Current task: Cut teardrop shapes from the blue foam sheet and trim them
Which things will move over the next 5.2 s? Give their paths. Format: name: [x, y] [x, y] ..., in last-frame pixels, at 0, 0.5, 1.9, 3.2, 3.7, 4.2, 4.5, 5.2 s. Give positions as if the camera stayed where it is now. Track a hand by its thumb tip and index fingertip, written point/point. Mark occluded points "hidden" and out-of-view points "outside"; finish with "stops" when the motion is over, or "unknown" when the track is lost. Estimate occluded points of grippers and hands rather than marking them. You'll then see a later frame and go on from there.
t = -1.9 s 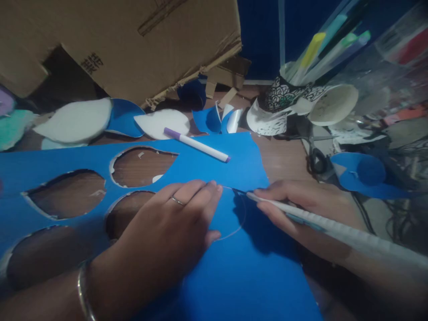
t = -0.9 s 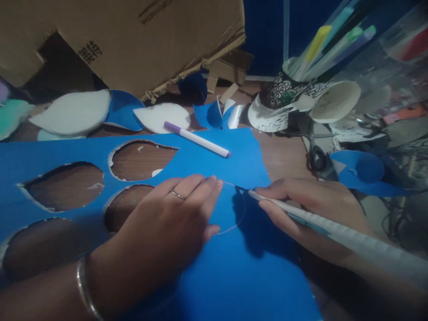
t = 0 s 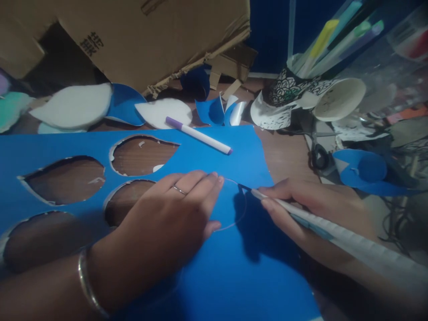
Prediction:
white utility knife: [328, 231] [327, 237] [333, 258] [331, 290] [331, 303] [332, 311] [326, 317] outside
right hand: [266, 198]/[262, 201] [270, 203]/[264, 205] [269, 209]/[264, 216] [265, 220]/[263, 226] [262, 222]/[264, 228] [263, 225]/[262, 227] [263, 228]/[263, 236] [262, 233]/[258, 248]

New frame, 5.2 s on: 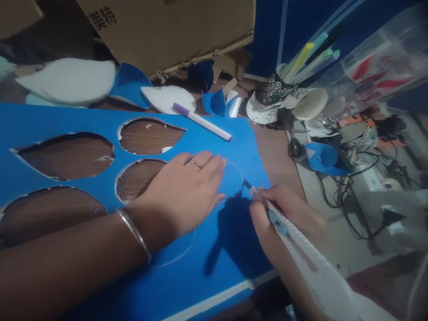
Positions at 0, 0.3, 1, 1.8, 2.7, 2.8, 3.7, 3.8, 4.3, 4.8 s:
white utility knife: [298, 244] [296, 248] [292, 254] [287, 263] hidden hidden [297, 161] [294, 163] [290, 166] [290, 166]
right hand: [260, 195]/[257, 207] [258, 196]/[254, 206] [258, 200]/[256, 212] [255, 203]/[251, 211] unknown

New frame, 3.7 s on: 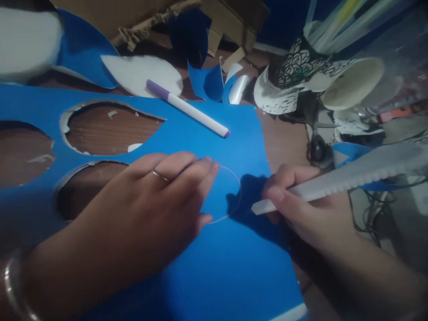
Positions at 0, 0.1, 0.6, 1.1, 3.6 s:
white utility knife: [331, 183] [324, 185] [315, 188] [315, 189] [309, 160]
right hand: [262, 190]/[273, 206] [261, 192]/[271, 205] [258, 194]/[269, 205] [257, 194]/[269, 205] [247, 180]/[268, 199]

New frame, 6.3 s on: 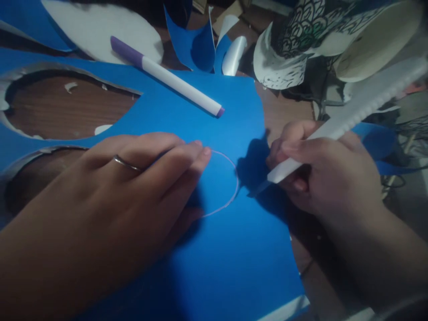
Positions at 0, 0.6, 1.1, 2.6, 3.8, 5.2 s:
white utility knife: [329, 132] [352, 129] hidden hidden hidden hidden
right hand: [275, 143]/[288, 158] [287, 140]/[300, 163] unknown

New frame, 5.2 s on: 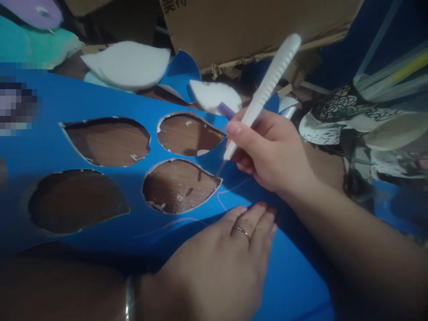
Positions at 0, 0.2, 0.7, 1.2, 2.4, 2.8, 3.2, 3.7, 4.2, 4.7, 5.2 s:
white utility knife: [261, 98] [275, 115] [272, 126] [271, 126] [270, 125] [289, 134] [288, 137] [288, 139] [289, 144] [290, 144] [290, 151]
left hand: [263, 254]/[275, 225] [263, 255]/[275, 226] [262, 255]/[275, 227] [264, 256]/[275, 226] [261, 252]/[273, 222] [260, 250]/[272, 226] [260, 252]/[272, 227] [256, 257]/[271, 229] [252, 257]/[268, 232] [258, 253]/[271, 224] [254, 257]/[267, 231]
right hand: [219, 123]/[226, 139] [219, 141]/[232, 151] [222, 160]/[237, 164] [222, 159]/[237, 164] [222, 155]/[237, 167] [228, 159]/[244, 171] [228, 162]/[245, 174] [224, 167]/[244, 177] [224, 169]/[245, 182] [232, 162]/[247, 174] [230, 167]/[247, 180]

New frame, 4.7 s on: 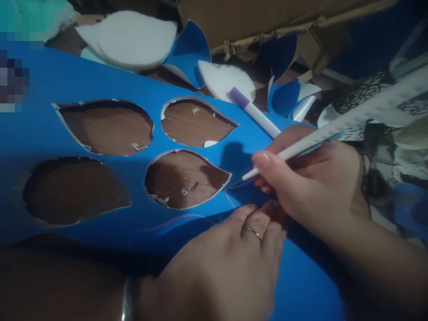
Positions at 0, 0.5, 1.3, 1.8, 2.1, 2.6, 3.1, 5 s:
white utility knife: [324, 133] [324, 142] [324, 136] hidden hidden outside outside hidden
left hand: [269, 255]/[282, 223] [263, 258]/[277, 230] [269, 260]/[279, 233] [278, 267]/[280, 221] [255, 224]/[267, 187] [270, 220]/[272, 174] [269, 209]/[261, 199] [281, 222]/[282, 200]
right hand: [246, 154]/[264, 168] [243, 159]/[262, 175] [244, 158]/[262, 174] [366, 86]/[355, 127] outside [418, 120]/[374, 153] outside/[387, 163] unknown

